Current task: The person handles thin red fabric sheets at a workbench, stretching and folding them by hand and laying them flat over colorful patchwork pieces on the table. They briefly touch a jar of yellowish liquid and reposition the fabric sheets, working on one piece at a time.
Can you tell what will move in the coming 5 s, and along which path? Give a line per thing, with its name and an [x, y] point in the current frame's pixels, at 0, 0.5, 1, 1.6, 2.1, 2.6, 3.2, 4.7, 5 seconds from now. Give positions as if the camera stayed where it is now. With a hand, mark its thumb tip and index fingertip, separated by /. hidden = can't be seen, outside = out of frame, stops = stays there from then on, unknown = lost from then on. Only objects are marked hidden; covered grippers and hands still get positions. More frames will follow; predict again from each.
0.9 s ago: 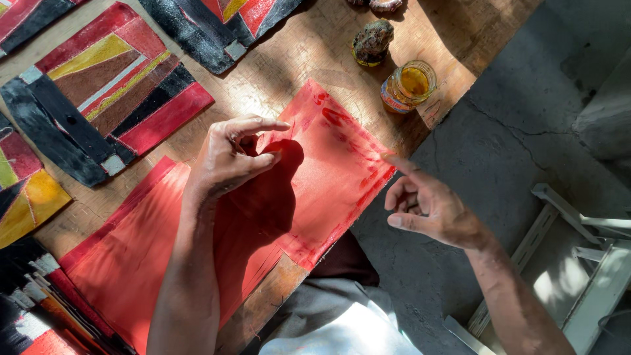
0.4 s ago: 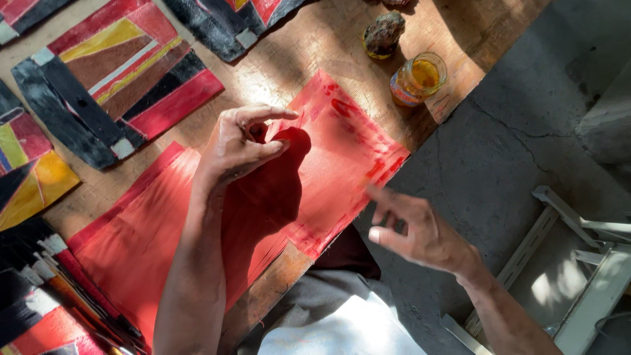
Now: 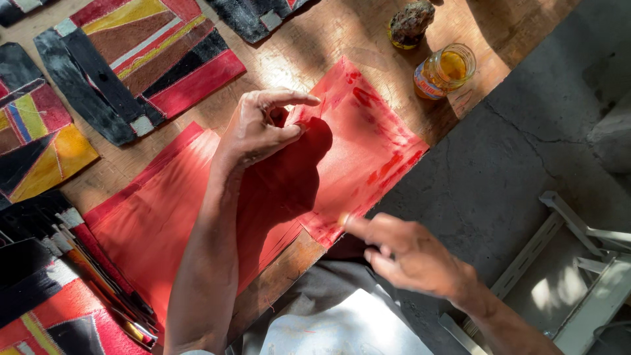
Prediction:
thin red fabric sheet with glue-smeared edges: [350, 151] [350, 151] [350, 151] [350, 151] [350, 151] [350, 151] [350, 151] [276, 151] [221, 96]
left hand: [294, 129]/[313, 104] [297, 124]/[314, 99] [299, 117]/[312, 90] [261, 116]/[265, 105] [272, 147]/[271, 122] [260, 132]/[260, 123] [299, 208]/[292, 180] [218, 204]/[236, 166] [142, 122]/[186, 69]
right hand: [372, 250]/[346, 209] [380, 252]/[352, 212] [394, 240]/[360, 202] [390, 246]/[346, 210] [431, 198]/[407, 153] [428, 189]/[420, 144] [403, 216]/[371, 176] [337, 62]/outside [274, 9]/outside

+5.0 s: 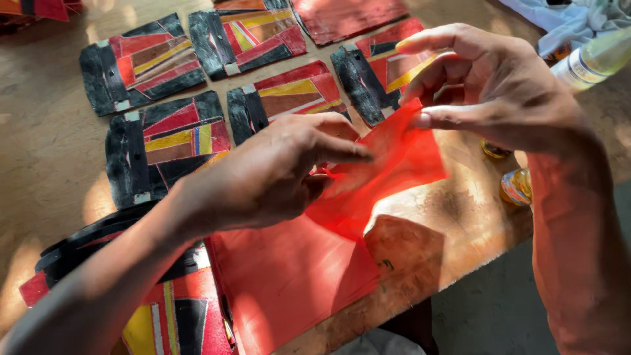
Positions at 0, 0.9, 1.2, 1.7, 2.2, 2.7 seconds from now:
thin red fabric sheet with glue-smeared edges: [380, 173] [268, 26] [262, 33] [257, 40] [258, 44] [250, 39]
left hand: [327, 177]/[375, 154] [196, 3]/outside unknown
right hand: [425, 125]/[408, 53] [353, 48]/[351, 3] unknown

